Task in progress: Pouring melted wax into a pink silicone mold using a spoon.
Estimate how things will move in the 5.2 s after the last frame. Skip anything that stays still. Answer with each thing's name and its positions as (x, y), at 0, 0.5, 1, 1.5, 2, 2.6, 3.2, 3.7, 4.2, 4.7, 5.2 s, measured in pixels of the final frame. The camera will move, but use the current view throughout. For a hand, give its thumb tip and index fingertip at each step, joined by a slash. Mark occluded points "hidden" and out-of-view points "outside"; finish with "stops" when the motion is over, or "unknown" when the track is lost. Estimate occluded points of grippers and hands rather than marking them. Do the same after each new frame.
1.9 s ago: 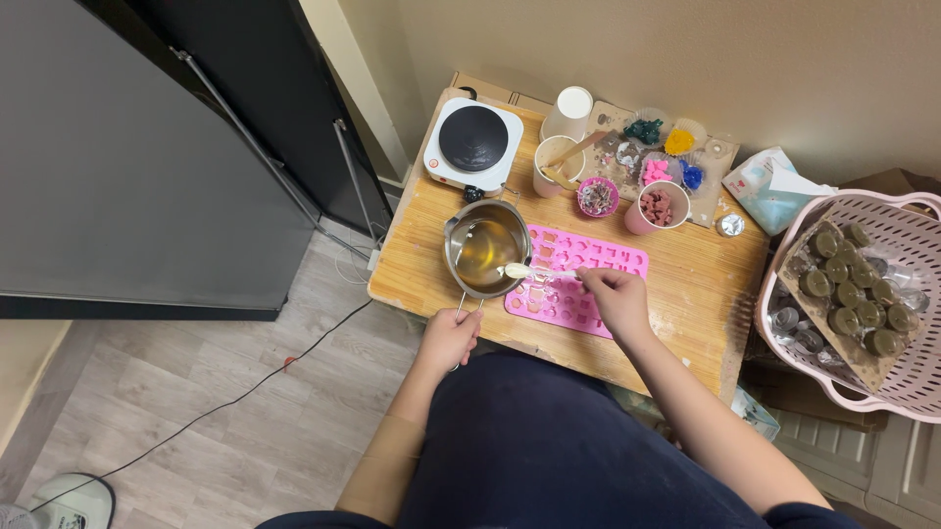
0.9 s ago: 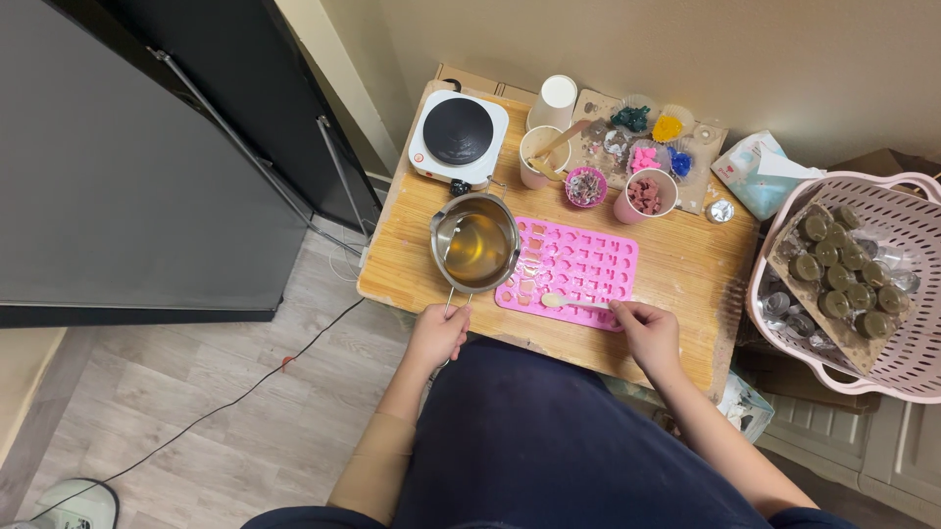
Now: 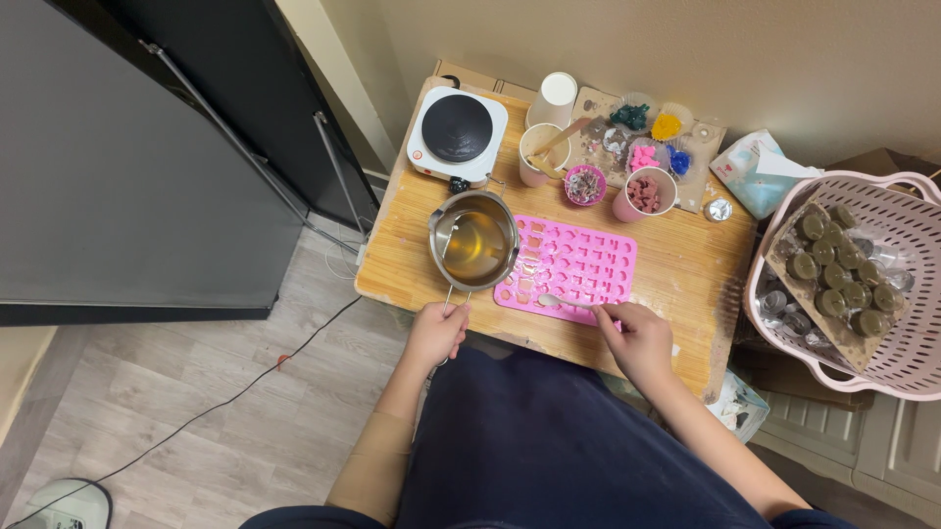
small white plastic spoon: (569, 304) (563, 306) (536, 258) (514, 257) (518, 258) (568, 291) (574, 302) (573, 303) (576, 294) (569, 286) (526, 242)
right hand: (597, 310)/(601, 310) (587, 320)/(594, 320) (573, 264)/(575, 263) (543, 252)/(547, 258) (555, 254)/(553, 266) (611, 293)/(607, 302) (609, 305)/(608, 310) (605, 306)/(607, 307) (609, 301)/(611, 301) (600, 299)/(605, 300) (557, 247)/(560, 246)

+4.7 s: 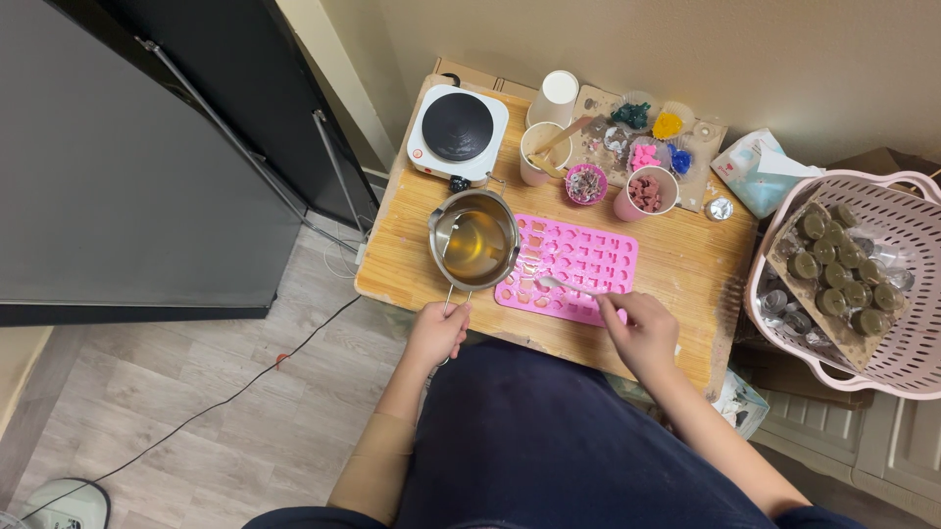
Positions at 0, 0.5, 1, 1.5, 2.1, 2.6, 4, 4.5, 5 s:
small white plastic spoon: (569, 287) (526, 243) (507, 249) (505, 260) (536, 258) (577, 279) (568, 279) (556, 256) (517, 255)
right hand: (601, 300)/(606, 300) (558, 248)/(560, 246) (536, 245)/(540, 251) (540, 251)/(538, 264) (576, 255)/(574, 267) (617, 278)/(614, 289) (591, 295)/(599, 294) (587, 268)/(592, 269) (548, 256)/(549, 260)

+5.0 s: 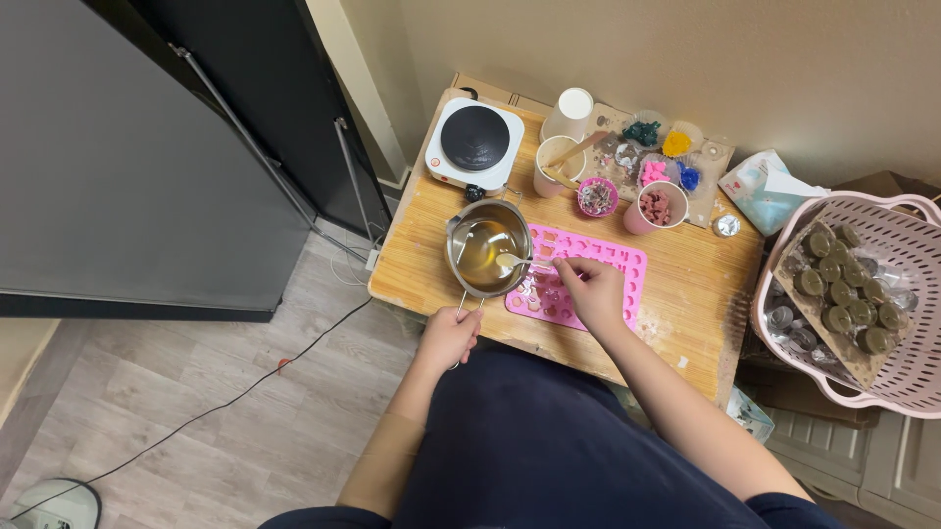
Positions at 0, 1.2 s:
small white plastic spoon: (526, 262) (584, 292)
right hand: (557, 263)/(558, 267) (622, 295)/(620, 304)

